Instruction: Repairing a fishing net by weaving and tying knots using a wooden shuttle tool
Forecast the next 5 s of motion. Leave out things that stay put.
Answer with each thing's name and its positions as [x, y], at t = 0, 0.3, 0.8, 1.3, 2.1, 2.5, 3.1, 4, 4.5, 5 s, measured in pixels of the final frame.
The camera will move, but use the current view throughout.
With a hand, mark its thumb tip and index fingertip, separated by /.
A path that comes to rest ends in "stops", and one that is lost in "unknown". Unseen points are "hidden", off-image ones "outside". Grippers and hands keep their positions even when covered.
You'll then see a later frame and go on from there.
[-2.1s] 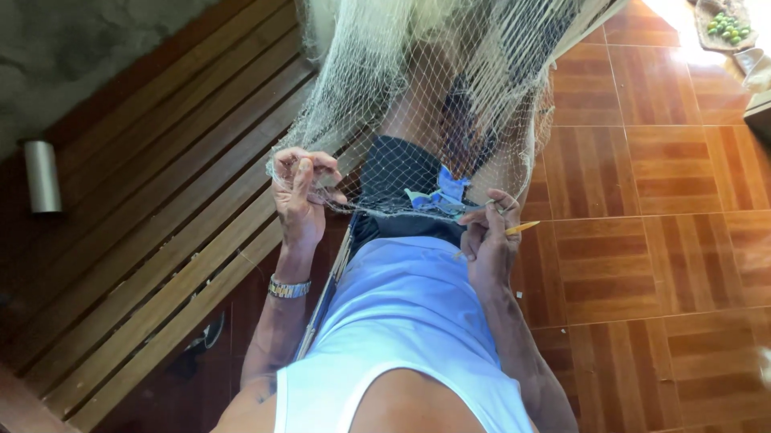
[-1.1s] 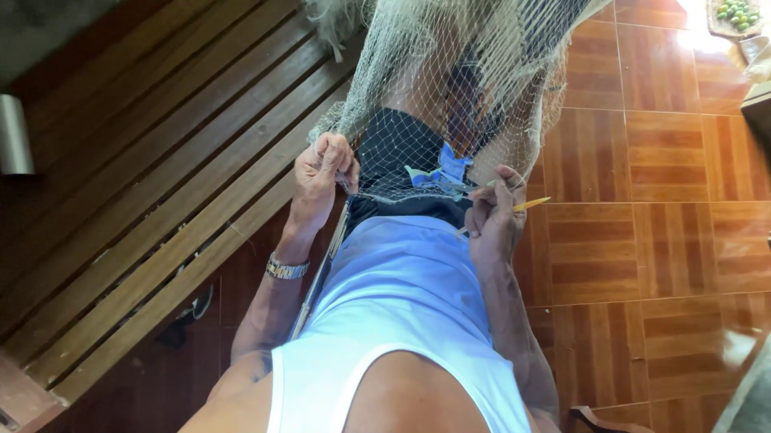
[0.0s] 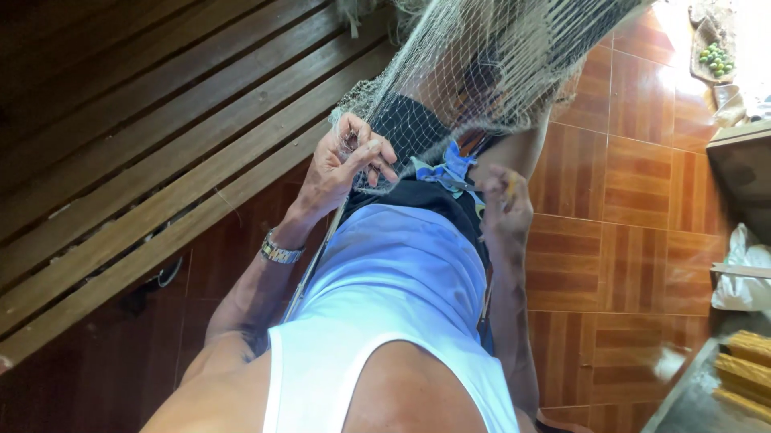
white fishing net: [440, 78] [444, 82] [441, 85] [438, 84] [437, 85] [435, 89] [425, 93] stops
wooden net shuttle: [508, 192] [437, 211] stops
scissors with pale green handles: [464, 186] [464, 186] [475, 191] [480, 197] [494, 207] [519, 215] [476, 190] [466, 195] stops
right hand: [491, 179]/[494, 167] [422, 227]/[425, 209] [485, 198]/[488, 184] [482, 207]/[492, 189] [500, 229]/[508, 202] [526, 241]/[534, 199] [497, 212]/[493, 176] [488, 214]/[484, 183] stops

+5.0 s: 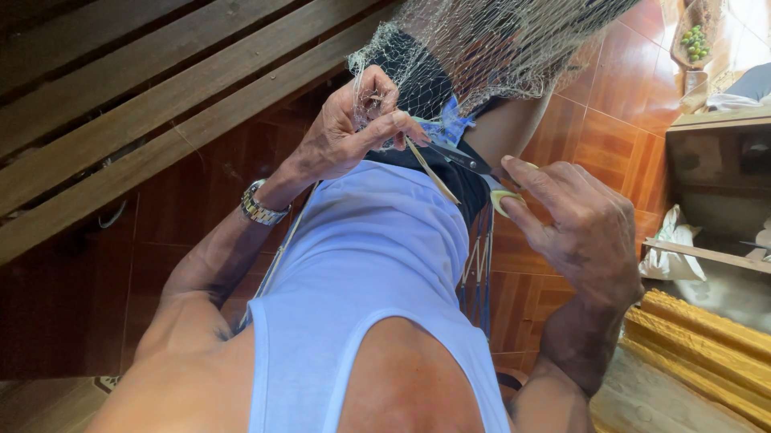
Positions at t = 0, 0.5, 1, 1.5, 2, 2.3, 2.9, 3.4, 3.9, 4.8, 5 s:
white fishing net: [460, 51] [457, 51] [452, 52] [446, 51] [450, 52] [449, 52] [461, 52] [468, 58] [476, 61] [484, 94] [487, 97]
scissors with pale green handles: [482, 170] [481, 168] [484, 178] [452, 180] [452, 180] [453, 180] [487, 170] [474, 169] [494, 169] stops
left hand: [405, 115]/[384, 115] [404, 115]/[384, 115] [395, 104]/[377, 104] [393, 107]/[380, 107] [398, 109]/[382, 111] [398, 109]/[384, 110] [400, 104]/[388, 107] [391, 79]/[384, 88] [394, 78]/[392, 88] [411, 95]/[400, 99] [412, 97]/[401, 101]
right hand: [507, 192]/[509, 162] [504, 193]/[508, 164] [487, 202]/[497, 174] [459, 208]/[469, 176] [458, 205]/[468, 175] [461, 202]/[467, 175] [490, 191]/[503, 175] [489, 188]/[495, 187] [499, 143]/[458, 95] [525, 147]/[510, 135] [526, 148]/[510, 135]

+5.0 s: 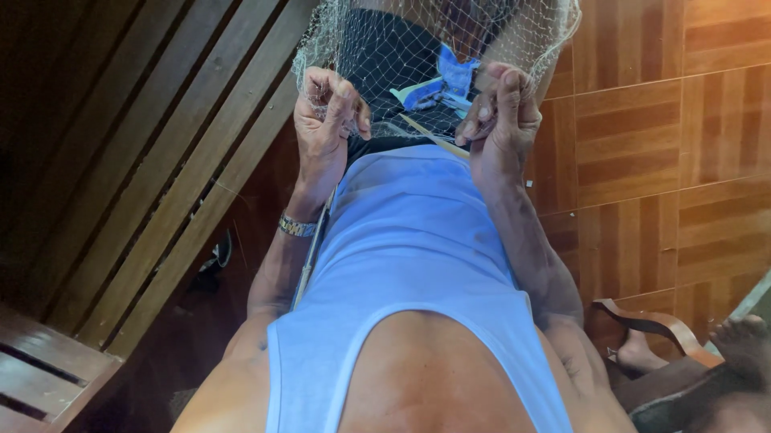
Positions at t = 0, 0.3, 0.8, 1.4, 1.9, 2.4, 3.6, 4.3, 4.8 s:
white fishing net: [434, 48] [440, 46] [448, 44] [448, 39] [440, 36] [405, 26] [351, 37] [368, 13] [372, 1]
wooden net shuttle: [434, 137] [434, 137] [434, 137] [434, 137] [434, 137] [434, 137] [468, 118] [433, 125] [409, 90]
left hand: [346, 90]/[342, 98] [348, 91]/[344, 98] [355, 92]/[354, 113] [359, 95]/[331, 101] [360, 104]/[331, 113] [338, 102]/[311, 107] [314, 109]/[295, 122] [319, 107]/[304, 117] [325, 109]/[312, 119]
right hand: [511, 81]/[490, 74] [510, 80]/[488, 71] [513, 82]/[491, 74] [512, 77]/[491, 71] [503, 75]/[486, 69] [490, 109]/[492, 94] [480, 143]/[475, 139] [465, 131]/[456, 119] [445, 94]/[428, 81]

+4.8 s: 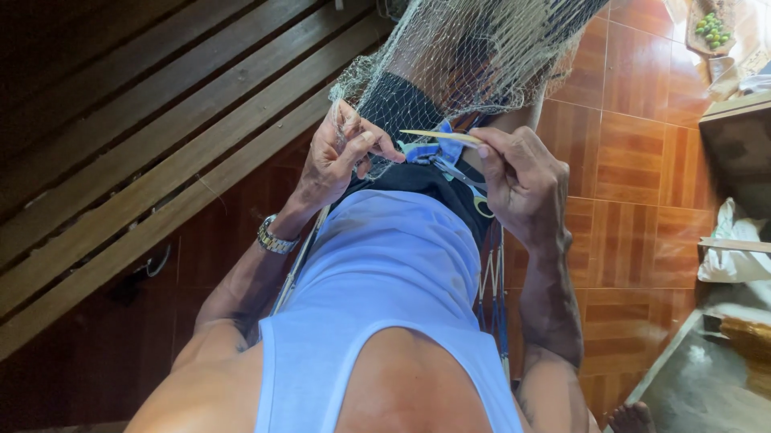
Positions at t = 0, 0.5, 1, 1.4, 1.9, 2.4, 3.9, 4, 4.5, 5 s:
white fishing net: [448, 63] [455, 61] [456, 63] [470, 63] [488, 78] stops
wooden net shuttle: [443, 136] [446, 131] [445, 142] [424, 155] [420, 160] [451, 145] [441, 126] [435, 128] [408, 157] [393, 168]
left hand: [370, 131]/[355, 137] [371, 130]/[357, 138] [376, 129]/[360, 134] [389, 129]/[386, 121] [398, 138]/[380, 120] [434, 141]/[429, 163] [406, 134]/[418, 141] [400, 142]/[409, 132] [381, 172]/[384, 172] [402, 170]/[391, 186]
right hand: [484, 143]/[471, 130] [485, 135]/[473, 126] [485, 138]/[472, 134] [455, 141]/[446, 138] [449, 144]/[439, 145] [442, 154]/[439, 140] [465, 181]/[459, 176] [459, 179]/[453, 175] [435, 169]/[433, 166] [440, 170]/[436, 166]

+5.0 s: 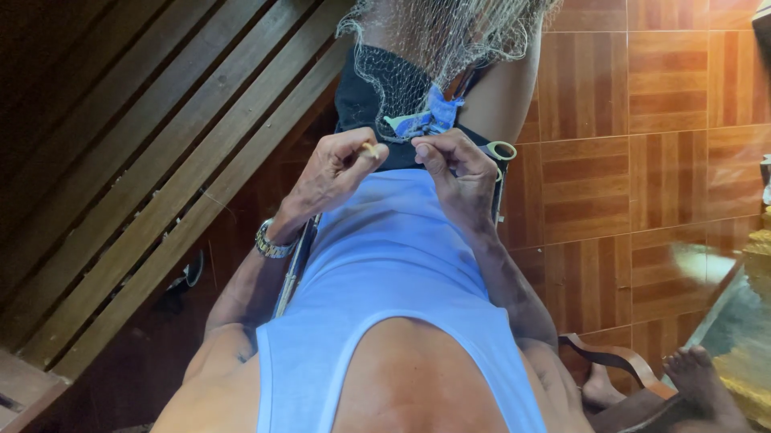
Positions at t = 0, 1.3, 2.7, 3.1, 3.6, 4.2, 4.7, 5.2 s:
wooden net shuttle: [370, 150] [374, 165] [377, 182] [348, 177] [340, 179] [346, 168] [364, 185] [351, 175]
left hand: [383, 150]/[375, 168] [401, 143]/[401, 145] [402, 158]/[408, 150] [389, 148]/[394, 156] [385, 150]/[390, 158] [387, 148]/[385, 162] [389, 150]/[393, 153] [388, 148]/[392, 155]
right hand: [420, 143]/[415, 139] [438, 147]/[438, 142] [411, 152]/[408, 152] [412, 129]/[412, 131] [390, 129]/[388, 135] [393, 140]/[379, 131] [399, 147]/[397, 146] [394, 133]/[389, 137]

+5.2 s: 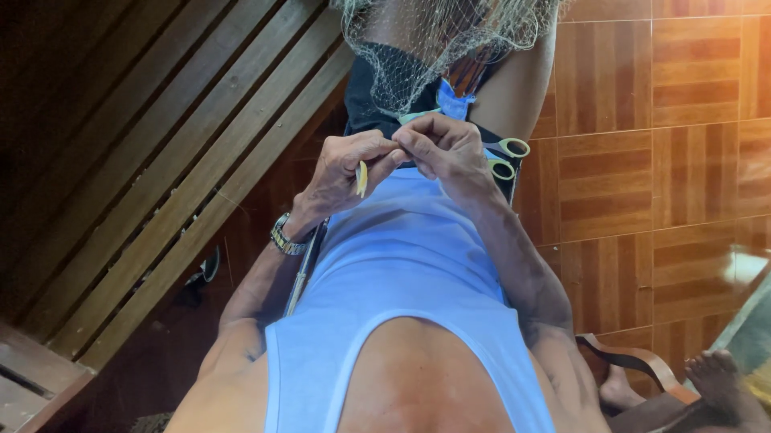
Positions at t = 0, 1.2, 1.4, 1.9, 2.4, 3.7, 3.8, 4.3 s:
wooden net shuttle: [361, 177] [360, 175] [364, 181] [360, 179] [361, 176] [368, 186] [371, 191] [356, 186]
right hand: [405, 133]/[400, 137] [423, 148]/[419, 146] [424, 145]/[411, 144] [420, 139]/[414, 140] [413, 151]/[399, 134] [410, 153]/[409, 153] [408, 152]/[406, 153] [400, 140]/[397, 139]

